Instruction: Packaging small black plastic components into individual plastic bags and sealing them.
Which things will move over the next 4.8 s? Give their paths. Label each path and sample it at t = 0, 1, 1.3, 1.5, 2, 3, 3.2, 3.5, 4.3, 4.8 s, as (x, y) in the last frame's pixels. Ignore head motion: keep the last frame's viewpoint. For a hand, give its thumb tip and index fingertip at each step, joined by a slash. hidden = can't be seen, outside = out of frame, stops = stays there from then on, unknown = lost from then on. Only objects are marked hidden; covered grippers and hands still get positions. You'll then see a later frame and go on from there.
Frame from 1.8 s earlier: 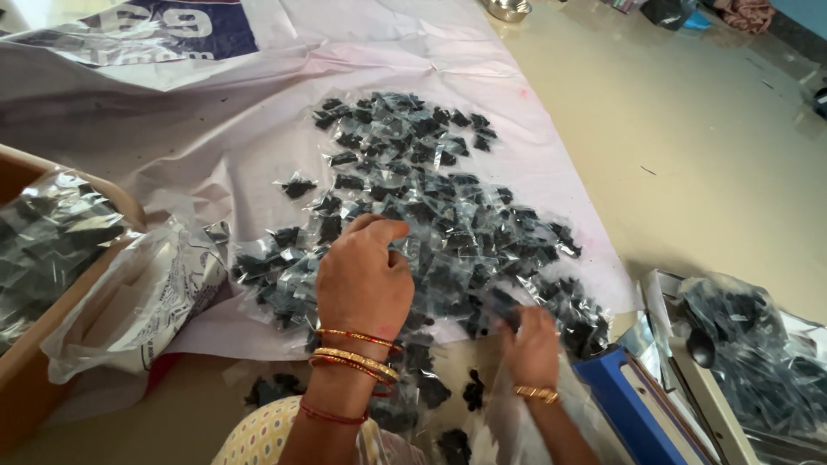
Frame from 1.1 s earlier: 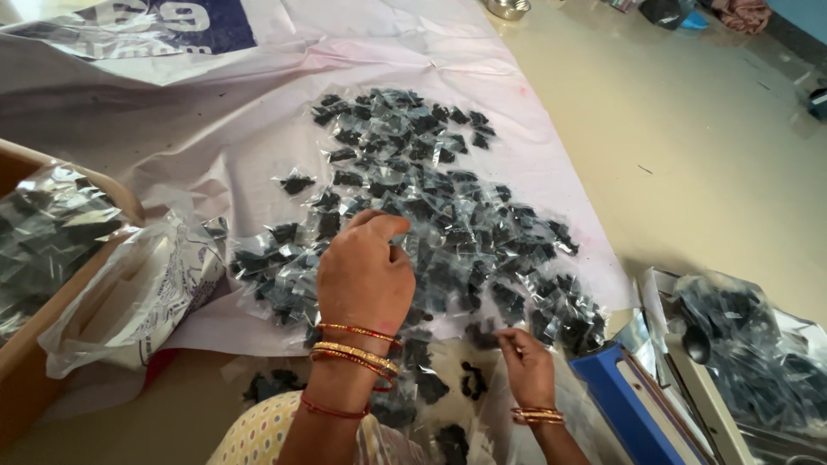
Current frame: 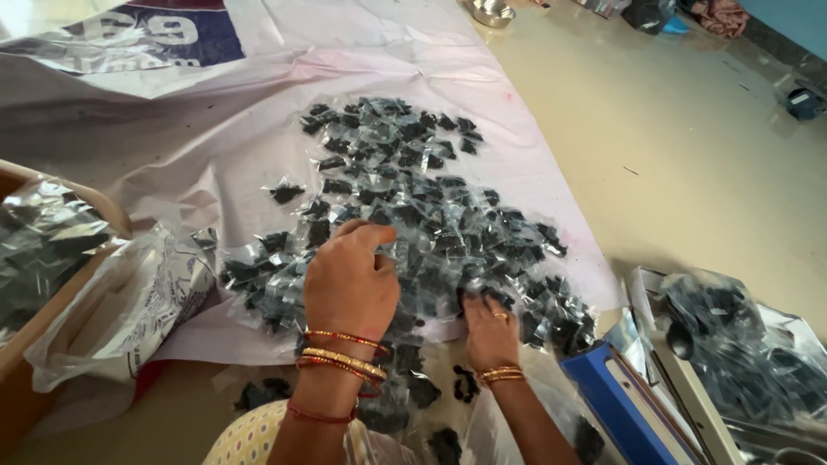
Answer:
large clear plastic bag: (393, 320) (395, 317) (395, 321) (396, 322) (395, 320) (408, 333) (409, 337) (410, 340) (442, 351) (444, 347)
handful of small packets of black parts: hidden hidden hidden hidden hidden (536, 379) (531, 377) (537, 373) (617, 318) hidden
left hand: (376, 256)/(391, 235) (376, 257)/(391, 236) (378, 258)/(392, 236) (378, 257)/(392, 236) (379, 257)/(391, 235) (393, 262)/(413, 245) (392, 265)/(412, 248) (400, 272)/(422, 256) (429, 290)/(450, 280) (434, 290)/(454, 280)
right hand: (475, 323)/(469, 302) (500, 314)/(498, 303) (542, 322)/(535, 319) (562, 338)/(562, 332) (506, 340)/(510, 329) (545, 403)/(550, 403) (530, 388)/(548, 370) (537, 385)/(555, 359) (633, 327)/(644, 312) (502, 314)/(496, 299)

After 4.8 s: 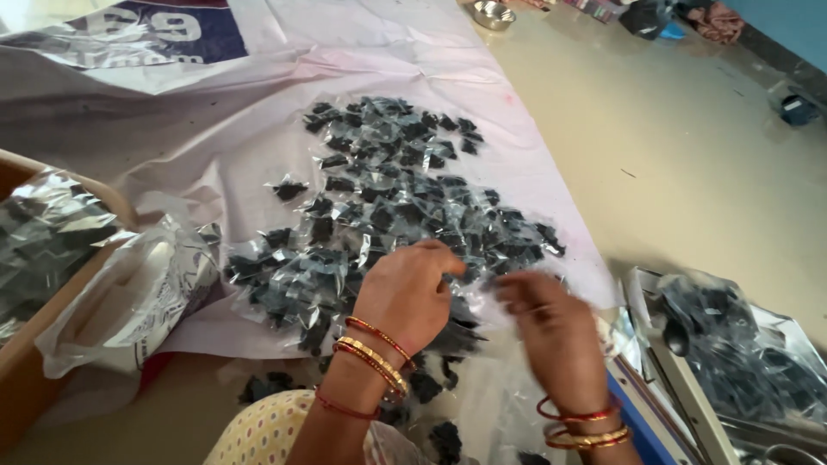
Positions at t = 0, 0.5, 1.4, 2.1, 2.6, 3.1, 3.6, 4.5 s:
large clear plastic bag: (446, 338) (421, 319) (452, 363) (545, 410) outside outside outside outside
left hand: (436, 284)/(455, 275) (402, 259)/(418, 241) (450, 292)/(469, 285) (516, 294)/(490, 264) (595, 461)/(613, 460) outside outside outside
right hand: (501, 307)/(495, 293) (463, 344)/(473, 320) (495, 337)/(501, 311) (642, 388)/(621, 377) outside outside outside outside

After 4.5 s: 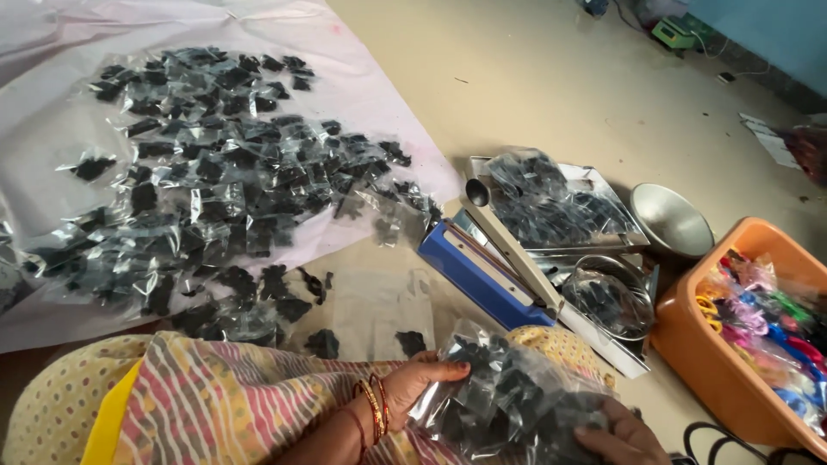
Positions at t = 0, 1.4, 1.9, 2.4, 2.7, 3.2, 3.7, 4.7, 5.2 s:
large clear plastic bag: (504, 403) (418, 310) (393, 276) (335, 187) (298, 221) (297, 235) (305, 251) (331, 269) (328, 280)
bunch of small packets of black parts: hidden (590, 405) (590, 405) (484, 355) (390, 328) (378, 313) hidden hidden hidden
left hand: (467, 372)/(471, 374) (383, 256)/(404, 261) (390, 223)/(395, 223) (271, 161)/(288, 172) (262, 176)/(282, 185) (271, 179)/(290, 191) (263, 197)/(276, 206) (314, 247)/(315, 223) (290, 244)/(302, 239)

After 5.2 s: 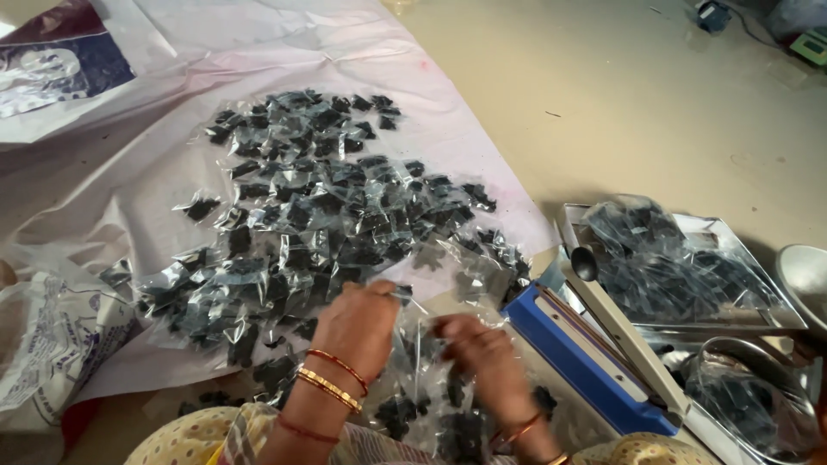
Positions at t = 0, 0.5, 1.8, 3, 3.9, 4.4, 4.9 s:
large clear plastic bag: (413, 362) (390, 359) (427, 377) (385, 357) (378, 361) (345, 341) (349, 341)
left hand: (377, 321)/(389, 316) (364, 302)/(386, 292) (410, 324)/(420, 310) (358, 285)/(372, 271) (361, 292)/(382, 275) (326, 273)/(341, 252) (333, 278)/(347, 261)
right hand: (453, 330)/(445, 321) (475, 369)/(484, 324) (465, 336)/(485, 310) (495, 353)/(502, 339) (467, 292)/(468, 271) (449, 334)/(457, 326) (444, 335)/(452, 326)

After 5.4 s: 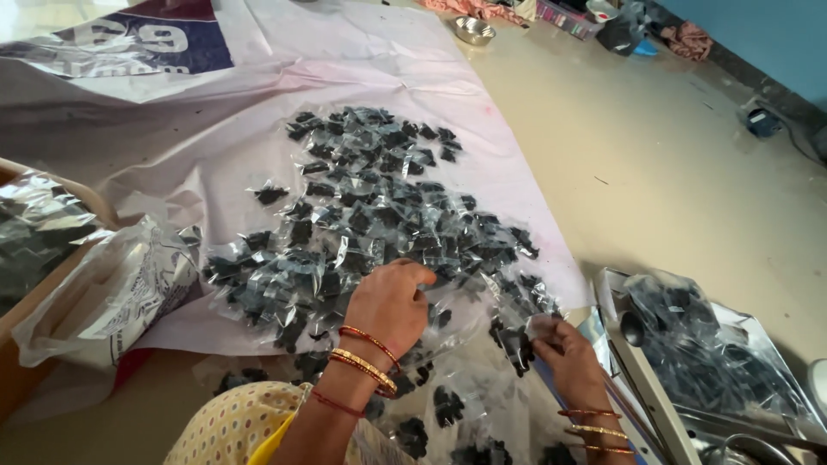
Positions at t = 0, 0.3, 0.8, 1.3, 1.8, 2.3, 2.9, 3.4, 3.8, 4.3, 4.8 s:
large clear plastic bag: (420, 355) (421, 354) (419, 358) (426, 361) (389, 324) (381, 323) (395, 338) (423, 366) (416, 355) (424, 361) (453, 377)
small packets of black parts: (514, 342) (513, 350) (494, 402) (513, 303) hidden hidden hidden hidden hidden hidden hidden
cluster of small packets of black parts: (481, 455) (481, 455) (481, 455) (481, 455) (481, 455) (481, 455) (481, 455) (481, 455) outside (540, 385) (548, 349)
left hand: (415, 294)/(428, 283) (416, 294)/(429, 283) (418, 298)/(430, 286) (420, 301)/(434, 289) (372, 252)/(391, 230) (368, 252)/(386, 234) (386, 264)/(402, 250) (429, 296)/(449, 281) (420, 282)/(439, 268) (424, 297)/(444, 286) (459, 326)/(478, 314)
right hand: (535, 343)/(536, 326) (542, 341)/(540, 337) (500, 397)/(505, 390) (538, 313)/(546, 294) (470, 291)/(473, 283) (473, 319)/(481, 316) (464, 402)/(472, 396) (465, 323)/(475, 297) outside/(487, 405) (558, 380)/(558, 381) (589, 341)/(586, 345)

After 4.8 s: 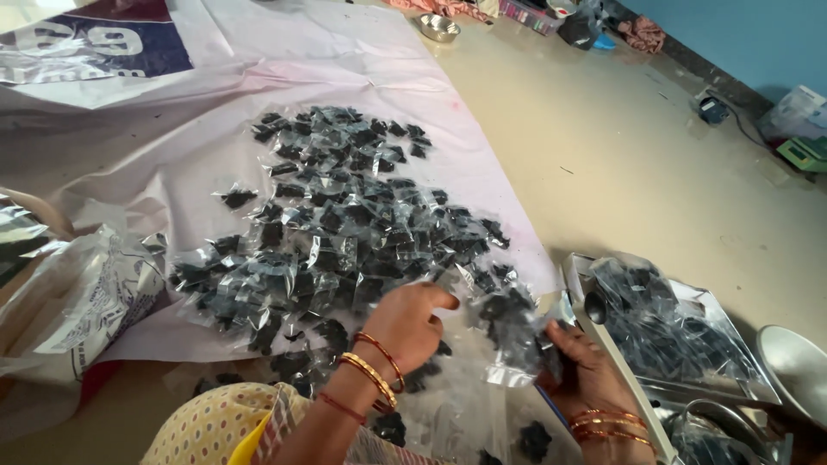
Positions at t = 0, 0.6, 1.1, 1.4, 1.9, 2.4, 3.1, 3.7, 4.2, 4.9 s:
large clear plastic bag: (429, 368) (435, 380) (433, 384) (432, 388) (405, 349) (382, 355) (467, 378) (802, 428) (740, 453) (715, 443)
cluster of small packets of black parts: (517, 336) (486, 346) (473, 351) (468, 349) hidden hidden hidden hidden hidden hidden
left hand: (433, 319)/(451, 306) (436, 337)/(462, 312) (429, 343)/(460, 316) (439, 348)/(464, 311) (412, 307)/(429, 272) (398, 303)/(415, 269) (435, 326)/(456, 297) (455, 326)/(453, 293) (417, 300)/(416, 285) (404, 275)/(403, 267)
right hand: (556, 326)/(554, 330) (502, 336)/(520, 326) (474, 354)/(488, 343) (462, 342)/(470, 335) (531, 407)/(538, 401) (527, 393)/(534, 393) (464, 375)/(470, 341) outside outside (474, 408)/(511, 388)

